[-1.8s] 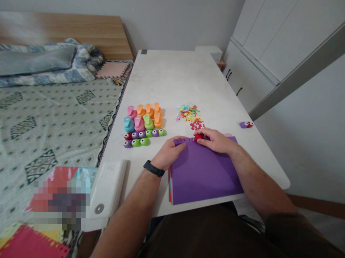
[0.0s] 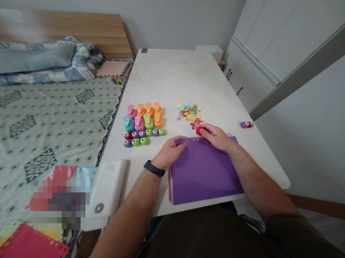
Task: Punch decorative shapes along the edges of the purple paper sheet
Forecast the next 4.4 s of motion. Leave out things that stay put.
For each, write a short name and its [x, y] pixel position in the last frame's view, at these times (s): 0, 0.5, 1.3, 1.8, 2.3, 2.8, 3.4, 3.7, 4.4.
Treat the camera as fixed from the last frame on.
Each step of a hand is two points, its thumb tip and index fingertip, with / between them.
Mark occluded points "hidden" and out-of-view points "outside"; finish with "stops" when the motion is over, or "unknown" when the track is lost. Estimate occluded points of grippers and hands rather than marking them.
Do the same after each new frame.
small red craft punch: [200, 131] [207, 133] [209, 137] stops
left hand: [190, 144]/[192, 140] [191, 144]/[193, 140] [181, 129]/[196, 141] [200, 144]/[199, 138] [199, 144]/[198, 141] [200, 144]/[199, 142] stops
right hand: [200, 131]/[196, 131] [205, 131]/[202, 134] [203, 140]/[202, 140] stops

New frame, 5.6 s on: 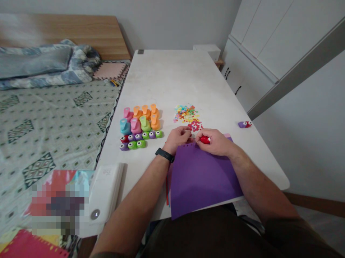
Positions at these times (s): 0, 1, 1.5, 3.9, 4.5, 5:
purple paper sheet: [203, 175] [204, 176] [202, 175] hidden [205, 182] [206, 178]
small red craft punch: [205, 140] [204, 139] [206, 136] [148, 143] stops
left hand: [195, 132]/[192, 130] [180, 130]/[190, 139] [182, 149]/[182, 149] unknown
right hand: [200, 144]/[198, 144] [200, 143]/[197, 143] [200, 139]/[196, 138] [148, 146]/[148, 144] [144, 143]/[146, 138] [195, 131]/[196, 128]

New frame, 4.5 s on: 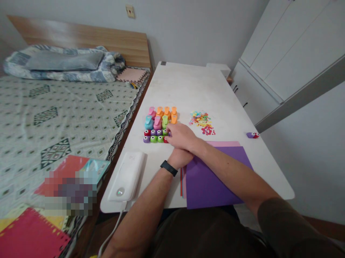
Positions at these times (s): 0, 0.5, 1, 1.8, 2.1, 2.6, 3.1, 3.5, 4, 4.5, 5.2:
purple paper sheet: [216, 179] [219, 174] [220, 174] [222, 172] [221, 172] [220, 172] [220, 171] [218, 172] [217, 173] stops
small purple craft punch: [250, 135] [250, 135] [251, 134] [220, 139] [216, 141] [213, 140] [214, 142] [213, 144] [212, 145] stops
left hand: [192, 149]/[198, 146] [197, 148]/[197, 150] [198, 148]/[197, 150] stops
right hand: [167, 136]/[168, 133] [211, 132]/[212, 130] [250, 135]/[252, 133] [220, 145]/[216, 137] [215, 147]/[211, 138] [213, 146]/[209, 138] [214, 149]/[209, 142] [215, 151]/[209, 144] [214, 151]/[208, 146] stops

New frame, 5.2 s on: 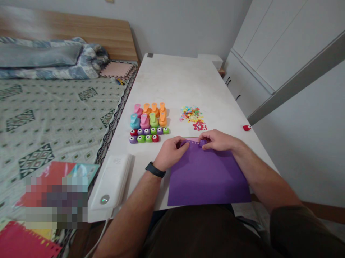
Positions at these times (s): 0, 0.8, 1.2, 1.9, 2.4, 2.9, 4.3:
small purple craft punch: [203, 143] [205, 133] [206, 130] [204, 126] [203, 126] [198, 127] [161, 138]
left hand: [189, 144]/[187, 147] [187, 143]/[186, 146] [187, 143]/[186, 146] [187, 143]/[186, 146] [187, 143]/[187, 146] [188, 145]/[187, 148] [187, 148]/[189, 137]
right hand: [203, 149]/[200, 145] [205, 138]/[202, 133] [206, 128]/[203, 131] [203, 124]/[202, 128] [202, 124]/[201, 127] [197, 128]/[194, 126] [162, 140]/[164, 140]

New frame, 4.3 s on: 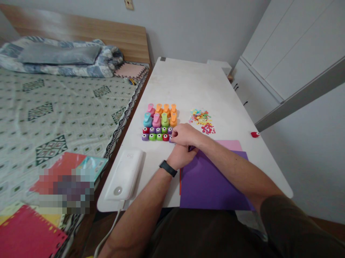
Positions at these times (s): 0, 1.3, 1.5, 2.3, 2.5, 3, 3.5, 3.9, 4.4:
purple paper sheet: [213, 179] [216, 176] [217, 176] [221, 176] [221, 176] [221, 173] stops
small red craft punch: [255, 134] [255, 134] [251, 134] [237, 133] [225, 139] [222, 142] [220, 141] [220, 143] [220, 144]
left hand: [197, 149]/[199, 139] [198, 148]/[197, 151] [198, 147]/[197, 150] [200, 148]/[200, 151] [201, 148]/[201, 150] [200, 146]/[199, 148] stops
right hand: [173, 139]/[174, 140] [209, 127]/[208, 127] [241, 124]/[241, 123] [238, 135]/[237, 131] [227, 142]/[222, 136] [221, 146]/[216, 138] [221, 147]/[217, 140] [221, 149]/[217, 143] [220, 151]/[216, 145]

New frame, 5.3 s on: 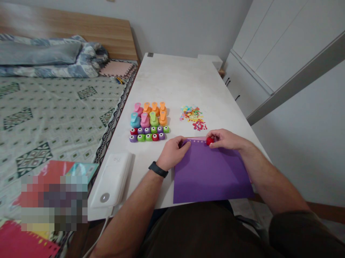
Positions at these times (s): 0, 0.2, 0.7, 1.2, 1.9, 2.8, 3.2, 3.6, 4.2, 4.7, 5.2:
right hand: [210, 148]/[207, 143] [210, 148]/[207, 142] [209, 148]/[207, 143] [208, 148]/[206, 144] [208, 148]/[206, 143] [207, 148]/[205, 143] [208, 149]/[206, 144] [208, 143]/[204, 141] [206, 142]/[203, 140] stops

